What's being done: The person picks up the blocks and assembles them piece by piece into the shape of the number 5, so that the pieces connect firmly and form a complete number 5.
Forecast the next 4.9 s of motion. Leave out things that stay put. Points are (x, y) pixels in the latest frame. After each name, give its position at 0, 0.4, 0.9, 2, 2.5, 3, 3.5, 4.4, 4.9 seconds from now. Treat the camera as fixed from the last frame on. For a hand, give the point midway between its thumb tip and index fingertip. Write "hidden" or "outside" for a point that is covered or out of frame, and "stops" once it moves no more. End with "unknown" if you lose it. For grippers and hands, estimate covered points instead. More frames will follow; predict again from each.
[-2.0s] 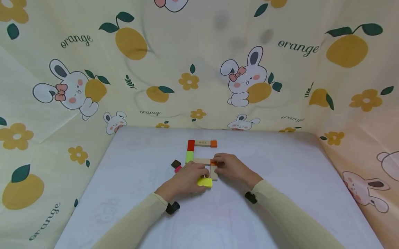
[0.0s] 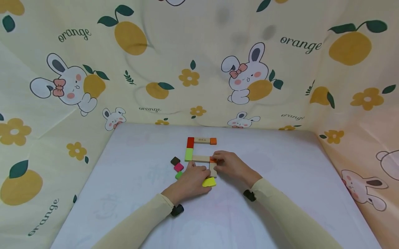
green rectangular block: (179, 176) (179, 176) (184, 180) (193, 186) stops
left hand: (214, 184) (203, 171) (189, 179) (198, 186) (199, 187) (199, 187) (199, 187) (182, 169) (184, 171)

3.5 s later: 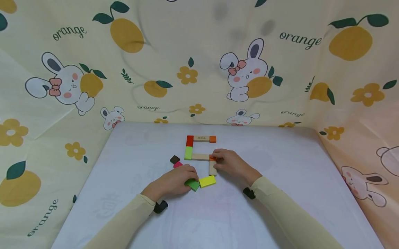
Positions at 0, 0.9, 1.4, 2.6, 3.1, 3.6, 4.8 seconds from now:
small pink block: (178, 165) (178, 165) (179, 167) (183, 171) stops
left hand: (198, 185) (182, 168) (184, 170) (188, 174) (189, 176) (189, 176) (185, 162)
right hand: (215, 162) (215, 162) (215, 162) (209, 192) stops

